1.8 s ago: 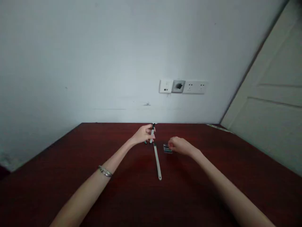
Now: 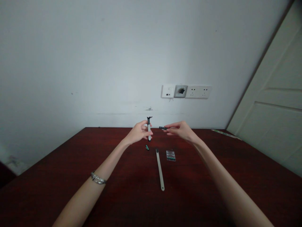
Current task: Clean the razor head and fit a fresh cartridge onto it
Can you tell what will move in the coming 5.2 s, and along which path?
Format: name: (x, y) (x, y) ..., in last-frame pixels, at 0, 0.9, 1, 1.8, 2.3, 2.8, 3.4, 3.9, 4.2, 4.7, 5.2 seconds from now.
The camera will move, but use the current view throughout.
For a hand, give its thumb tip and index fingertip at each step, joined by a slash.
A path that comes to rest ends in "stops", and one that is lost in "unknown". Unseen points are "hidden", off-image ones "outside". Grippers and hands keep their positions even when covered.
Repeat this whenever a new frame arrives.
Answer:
black and silver razor handle: (149, 129) (154, 137) (156, 139) (158, 137) (158, 138) (159, 138) (159, 139) (159, 139) (159, 139) (158, 138) (156, 138)
green and black razor cartridge: (163, 128) (161, 125) (161, 125) (160, 125) (159, 126) (159, 127) (159, 127) (159, 127) (159, 128) (158, 127) (157, 126)
left hand: (154, 134)/(152, 128) (160, 142)/(156, 136) (162, 142)/(157, 138) (164, 139)/(156, 143) (163, 138)/(157, 143) (163, 138)/(159, 141) (163, 137)/(161, 140) (163, 137)/(161, 142) (164, 138)/(162, 141) (162, 138)/(161, 139) (161, 135)/(155, 141)

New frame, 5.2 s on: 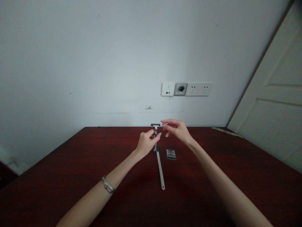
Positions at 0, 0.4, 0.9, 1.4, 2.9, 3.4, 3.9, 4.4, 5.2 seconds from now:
black and silver razor handle: (155, 137) (155, 136) (156, 136) (158, 137) (155, 136) (155, 140) (150, 166) stops
green and black razor cartridge: (156, 125) (154, 123) (154, 123) (160, 121) (156, 121) (156, 126) (149, 152) stops
left hand: (160, 134)/(155, 141) (159, 133)/(153, 138) (160, 133)/(154, 139) (160, 130)/(160, 132) (157, 130)/(154, 133) (153, 133)/(150, 136) (138, 126)/(135, 130) (138, 129)/(135, 133) (137, 130)/(134, 135)
right hand: (163, 126)/(161, 123) (158, 150)/(157, 147) (155, 146)/(160, 153) (155, 143)/(156, 150) (152, 138)/(157, 144) (153, 142)/(156, 146) (149, 170)/(151, 170) (147, 168)/(149, 168) (148, 167)/(150, 172)

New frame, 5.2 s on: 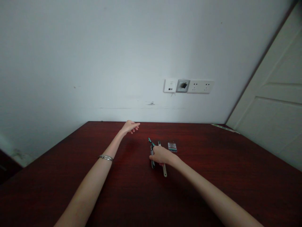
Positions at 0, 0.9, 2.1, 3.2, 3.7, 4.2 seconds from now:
green and black razor cartridge: (150, 140) (150, 140) (150, 139) (153, 130) (163, 131) (165, 134)
left hand: (141, 124)/(138, 128) (147, 139)/(147, 138) (151, 142)/(149, 139) (152, 134)/(154, 128) (162, 136)/(165, 130) (164, 138)/(168, 129)
right hand: (152, 157)/(154, 162) (176, 154)/(169, 139) (176, 148)/(170, 140) (173, 137)/(171, 136) (166, 131)/(165, 133) (165, 132)/(165, 134)

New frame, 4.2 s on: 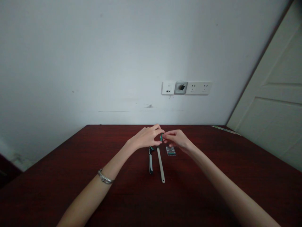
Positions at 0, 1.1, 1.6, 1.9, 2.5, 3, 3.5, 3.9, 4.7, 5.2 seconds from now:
green and black razor cartridge: (161, 138) (161, 130) (161, 135) (161, 136) (172, 144) (173, 150) (172, 151) stops
left hand: (161, 142)/(165, 133) (159, 132)/(158, 134) (157, 136)/(158, 139) (157, 138)/(157, 140) (150, 129)/(151, 130) (141, 133)/(141, 134) stops
right hand: (162, 136)/(162, 138) (166, 131)/(166, 126) (165, 136)/(163, 134) (166, 137)/(163, 137) (177, 145)/(176, 146) (177, 150)/(176, 151) (176, 151)/(176, 151) (175, 151)/(175, 152) (175, 151)/(174, 151) (175, 151)/(172, 145)

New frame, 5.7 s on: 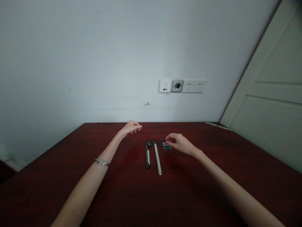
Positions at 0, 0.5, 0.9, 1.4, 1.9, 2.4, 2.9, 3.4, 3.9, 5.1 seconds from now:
black and silver razor handle: (148, 156) (148, 156) (148, 156) (148, 156) (148, 153) (156, 137) (164, 135) (190, 131) (207, 146) (207, 146)
green and black razor cartridge: (149, 144) (149, 144) (149, 144) (150, 144) (151, 141) (156, 123) (161, 120) (186, 120) (201, 137) (202, 139)
left hand: (142, 127)/(141, 130) (148, 148)/(143, 151) (149, 153)/(144, 155) (150, 154)/(146, 154) (149, 150)/(145, 153) (157, 134)/(155, 139) (164, 131)/(163, 136) (167, 127)/(167, 133) (165, 129)/(165, 134) (166, 151)/(164, 141)
right hand: (167, 142)/(166, 142) (168, 140)/(167, 141) (167, 141)/(166, 142) (167, 141)/(167, 142) (167, 140)/(167, 142) (160, 141)/(165, 146) (163, 140)/(168, 143) (190, 136)/(195, 142) (207, 150)/(212, 156) (205, 148)/(211, 153)

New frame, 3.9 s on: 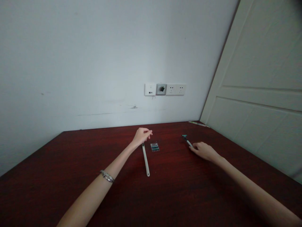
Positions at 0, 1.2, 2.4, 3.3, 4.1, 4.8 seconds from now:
green and black razor cartridge: (155, 148) (155, 148) (155, 148) (155, 148) (156, 148) (182, 158)
long white cleaning brush: (146, 160) (146, 160) (156, 152) (205, 149) stops
clear plastic cartridge case: (155, 147) (155, 147) (155, 147) (155, 147) (156, 146) (182, 157)
left hand: (152, 131)/(152, 136) (154, 152)/(152, 143) (141, 133)/(142, 134) (157, 154)/(154, 143) (157, 152)/(153, 146) (183, 167)/(179, 155)
right hand: (189, 147)/(194, 152) (188, 146)/(193, 150) (155, 153)/(159, 157) (200, 148)/(204, 153) (203, 143)/(207, 147) (187, 166)/(183, 154)

